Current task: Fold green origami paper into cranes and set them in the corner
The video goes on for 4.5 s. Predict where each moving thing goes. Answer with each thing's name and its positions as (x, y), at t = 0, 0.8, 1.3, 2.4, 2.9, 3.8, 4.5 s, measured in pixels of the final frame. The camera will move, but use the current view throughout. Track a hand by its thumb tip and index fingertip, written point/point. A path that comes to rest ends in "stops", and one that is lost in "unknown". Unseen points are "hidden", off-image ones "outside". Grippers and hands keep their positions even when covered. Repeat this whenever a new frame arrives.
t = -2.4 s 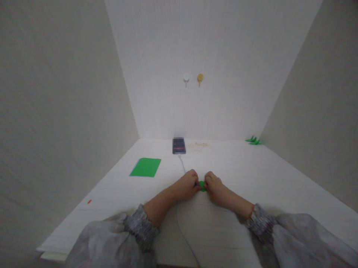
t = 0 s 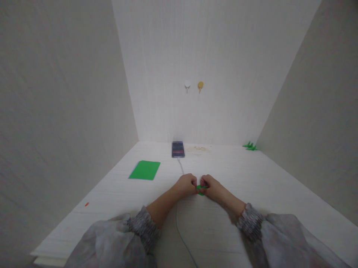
left hand: (197, 193)/(195, 190) (192, 190)/(200, 194) (194, 192)/(200, 195) (200, 194)/(202, 194) (199, 193)/(206, 193) (199, 193)/(204, 194) (200, 197)/(203, 198)
right hand: (202, 190)/(202, 188) (208, 191)/(202, 188) (205, 191)/(205, 191) (208, 189)/(204, 189) (207, 189)/(205, 189) (205, 192)/(207, 198) (203, 197)/(201, 197)

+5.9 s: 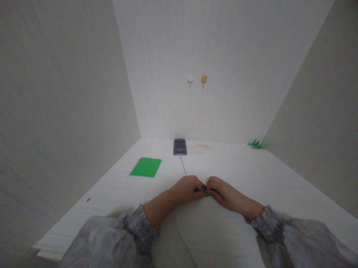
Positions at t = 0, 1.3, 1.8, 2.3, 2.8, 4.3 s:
left hand: (205, 195)/(205, 196) (201, 189)/(200, 193) (201, 188)/(200, 191) (199, 189)/(199, 182) (198, 189)/(204, 185) (206, 192)/(204, 195)
right hand: (208, 190)/(208, 195) (209, 189)/(209, 193) (210, 188)/(208, 189) stops

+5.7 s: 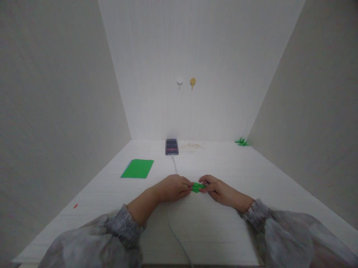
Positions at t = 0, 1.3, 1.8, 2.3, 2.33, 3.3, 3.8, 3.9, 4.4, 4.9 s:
partly folded green origami paper: (197, 187) (194, 186) (193, 187) (191, 177) (191, 177) (194, 177) (194, 178) (194, 180) (193, 189) (193, 188)
left hand: (191, 192)/(195, 194) (192, 190)/(194, 189) (192, 187)/(193, 178) (195, 181)/(192, 174) (195, 180)/(192, 173) (194, 176)/(191, 173) (193, 179)/(194, 177) (191, 182)/(194, 181) (192, 193)/(193, 192) (192, 190)/(194, 191)
right hand: (208, 190)/(200, 194) (198, 189)/(197, 191) (197, 189)/(196, 190) (199, 182)/(193, 181) (199, 182)/(193, 181) (196, 176)/(198, 176) (198, 178)/(196, 179) (198, 181)/(196, 183) (198, 193)/(194, 195) (195, 191)/(194, 192)

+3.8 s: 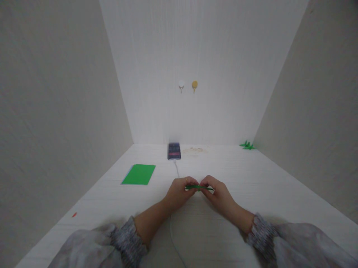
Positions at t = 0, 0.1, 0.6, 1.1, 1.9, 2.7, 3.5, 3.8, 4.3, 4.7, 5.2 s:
partly folded green origami paper: (199, 188) (199, 190) (197, 200) stops
left hand: (197, 188)/(198, 186) (196, 192)/(198, 191) (197, 204)/(197, 203) (196, 201)/(199, 202) (196, 203)/(199, 203) (194, 200)/(195, 204) (196, 199)/(194, 200) stops
right hand: (203, 188)/(201, 189) (203, 191)/(200, 193) (203, 204)/(199, 206) (200, 202)/(198, 203) (203, 200)/(201, 203) (203, 198)/(199, 201) (203, 198)/(202, 201) (203, 198)/(201, 200) stops

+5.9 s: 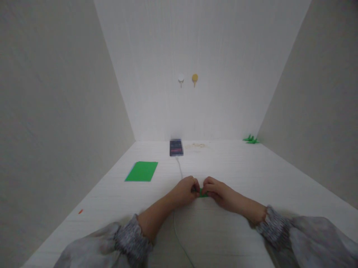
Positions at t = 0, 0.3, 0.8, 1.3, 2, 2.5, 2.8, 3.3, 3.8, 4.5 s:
left hand: (198, 195)/(199, 192) (199, 195)/(197, 192) (199, 196)/(198, 193) (194, 196)/(194, 194) (196, 196)/(195, 193) (196, 196)/(198, 186) (197, 193)/(203, 195) (201, 199)/(205, 200) (202, 196)/(206, 195) (199, 195)/(207, 198)
right hand: (209, 193)/(202, 197) (211, 199)/(202, 202) (211, 198)/(204, 203) (216, 197)/(206, 202) (217, 198)/(208, 203) (213, 198)/(208, 201) (209, 194)/(205, 198) (211, 188)/(205, 189) (208, 197)/(205, 196) (208, 199)/(205, 201)

